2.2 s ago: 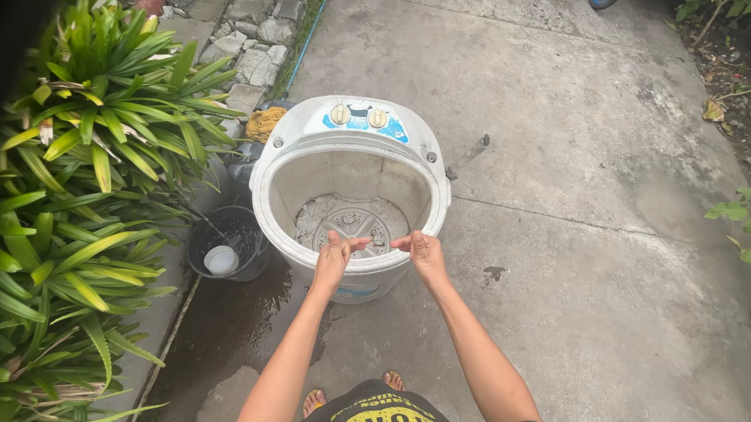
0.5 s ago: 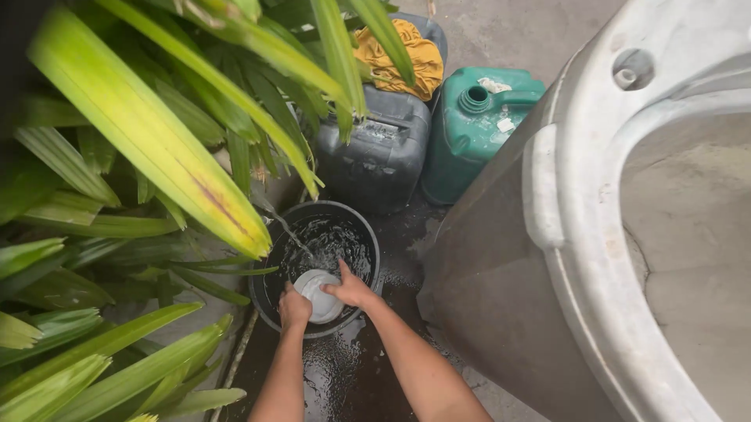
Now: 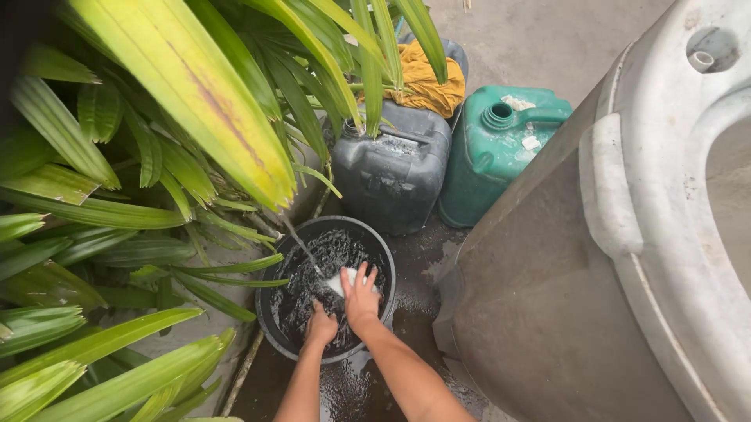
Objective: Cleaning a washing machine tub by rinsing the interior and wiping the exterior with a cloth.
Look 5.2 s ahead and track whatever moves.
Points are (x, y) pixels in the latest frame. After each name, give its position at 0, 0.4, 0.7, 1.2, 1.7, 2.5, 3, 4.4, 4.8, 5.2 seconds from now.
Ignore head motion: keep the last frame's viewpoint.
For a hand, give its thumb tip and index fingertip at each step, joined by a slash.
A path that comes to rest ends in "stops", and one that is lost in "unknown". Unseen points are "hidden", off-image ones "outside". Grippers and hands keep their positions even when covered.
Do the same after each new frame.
white round plastic container: (349, 282) (315, 310) (344, 291) hidden hidden hidden hidden hidden outside (340, 320)
left hand: (332, 309)/(310, 291) (320, 317)/(283, 301) (314, 320)/(263, 269) unknown
right hand: (352, 298)/(344, 266) (340, 317)/(336, 287) (387, 332)/(388, 256) unknown

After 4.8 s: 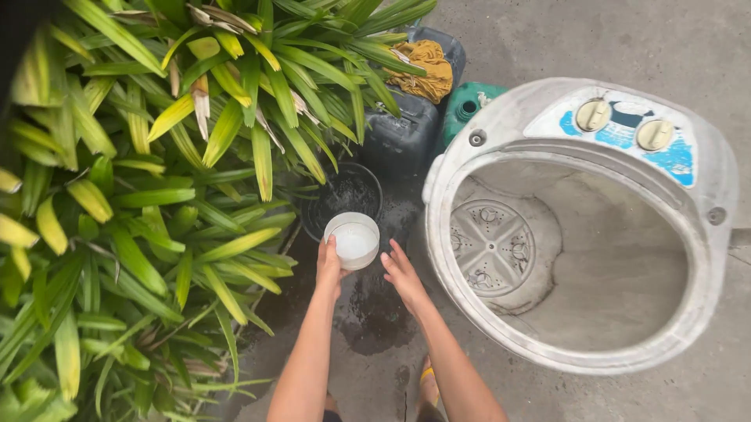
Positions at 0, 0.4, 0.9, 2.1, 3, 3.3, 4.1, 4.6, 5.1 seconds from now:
white round plastic container: (352, 240) (329, 215) (340, 225) (506, 261) (518, 176) (515, 176) (661, 149) outside outside
left hand: (331, 235)/(332, 230) (335, 214)/(309, 207) (334, 226)/(320, 216) (460, 224)/(447, 181) (469, 167)/(481, 121) (466, 164)/(470, 110) (568, 105)/(572, 73) (672, 162)/(686, 125) (679, 311)/(689, 288)
right hand: (386, 253)/(392, 238) (394, 227)/(394, 221) (391, 240)/(387, 232) (529, 278)/(544, 249) (541, 187)/(554, 179) (541, 176)/(555, 172) (691, 146)/(703, 146) outside outside

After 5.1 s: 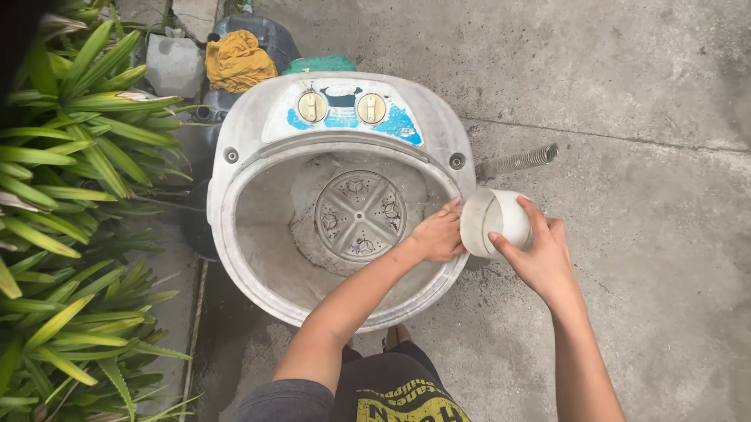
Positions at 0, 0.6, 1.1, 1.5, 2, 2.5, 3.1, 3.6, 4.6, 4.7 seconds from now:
white round plastic container: (496, 223) (386, 314) (262, 304) (229, 302) (228, 237) (242, 230) (322, 313) (429, 346) (496, 324) (490, 300)
left hand: (470, 243)/(481, 218) (403, 313)/(392, 305) (208, 249)/(180, 232) (201, 304)/(223, 287) (243, 236)/(219, 231) (236, 238)/(223, 228) (295, 311)/(302, 292) (392, 319)/(410, 303) (430, 289)/(437, 269) (453, 277)/(466, 255)
right hand: (492, 236)/(525, 199) (374, 345)/(390, 290) (273, 321)/(295, 276) (235, 300)/(255, 282) (283, 278)/(287, 268) (276, 283)/(276, 273) (334, 327)/(340, 300) (436, 354)/(452, 333) (504, 328)/(522, 310) (499, 308)/(516, 286)

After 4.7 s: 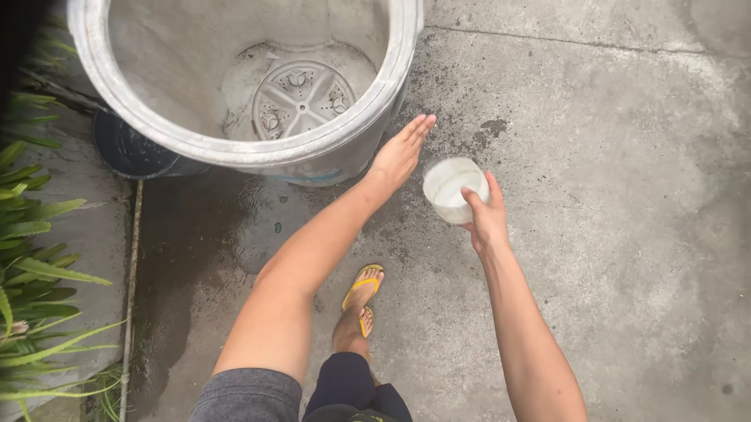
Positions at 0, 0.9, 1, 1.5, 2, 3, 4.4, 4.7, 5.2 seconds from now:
white round plastic container: (455, 190) (504, 144) (485, 103) (449, 172) (261, 212) (197, 172) (171, 200) (214, 164) (283, 237)
left hand: (409, 163)/(424, 133) (418, 106)/(415, 76) (424, 76)/(423, 39) (379, 178)/(377, 163) (229, 217)/(249, 212) (198, 174)/(177, 167) (169, 192)/(147, 190) (212, 140)/(186, 147) (272, 225)/(258, 236)
right hand: (465, 191)/(486, 173) (509, 137)/(524, 121) (494, 101)/(511, 78) (463, 165)/(482, 153) (281, 214)/(283, 205) (288, 223)/(291, 216) (202, 93)/(189, 77) (268, 115)/(260, 93) (434, 148)/(428, 123)

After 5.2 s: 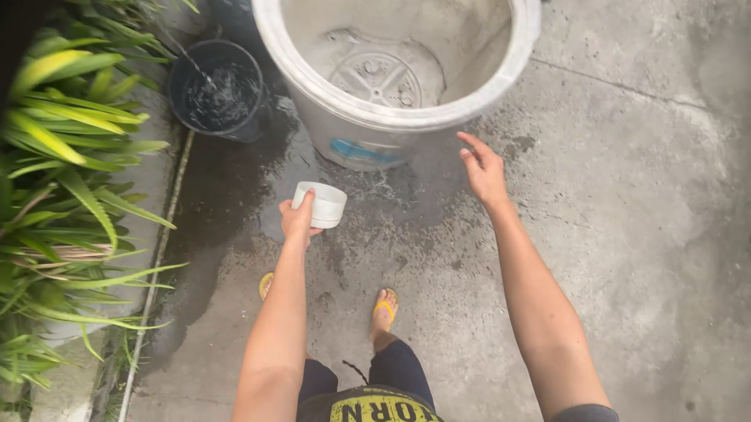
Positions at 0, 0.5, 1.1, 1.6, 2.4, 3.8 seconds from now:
white round plastic container: (320, 205) (375, 180) (261, 163) (223, 121) (243, 102) outside
left hand: (317, 193)/(297, 201) (363, 162)/(344, 181) (264, 159)/(234, 169) (241, 130)/(211, 115) (226, 108)/(221, 104) outside
right hand: (464, 155)/(463, 136) (466, 182)/(463, 159) (314, 131)/(309, 97) (265, 104)/(269, 60) (252, 113)/(262, 66) outside

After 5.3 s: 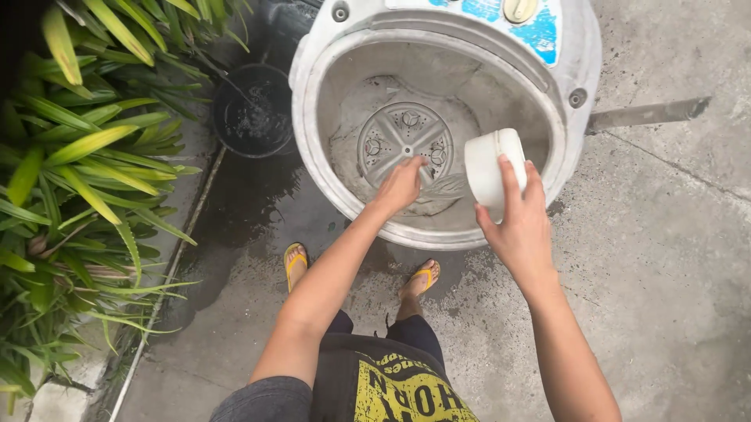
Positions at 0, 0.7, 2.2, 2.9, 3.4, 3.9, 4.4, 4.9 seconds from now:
white round plastic container: (495, 172) (268, 160) (302, 140) (503, 123) (577, 94) (512, 133) (273, 149) (305, 125)
left hand: (415, 171)/(425, 162) (259, 158)/(249, 158) (260, 132)/(277, 118) (429, 120)/(428, 119) (488, 116)/(482, 113) (432, 135)/(434, 108) (239, 137)/(253, 135) (261, 134)/(266, 131)
right hand: (478, 210)/(492, 159) (302, 188)/(313, 172) (350, 153)/(365, 118) (494, 156)/(539, 113) (535, 145)/(591, 83) (486, 174)/(519, 122) (269, 175)/(290, 137) (298, 142)/(294, 120)

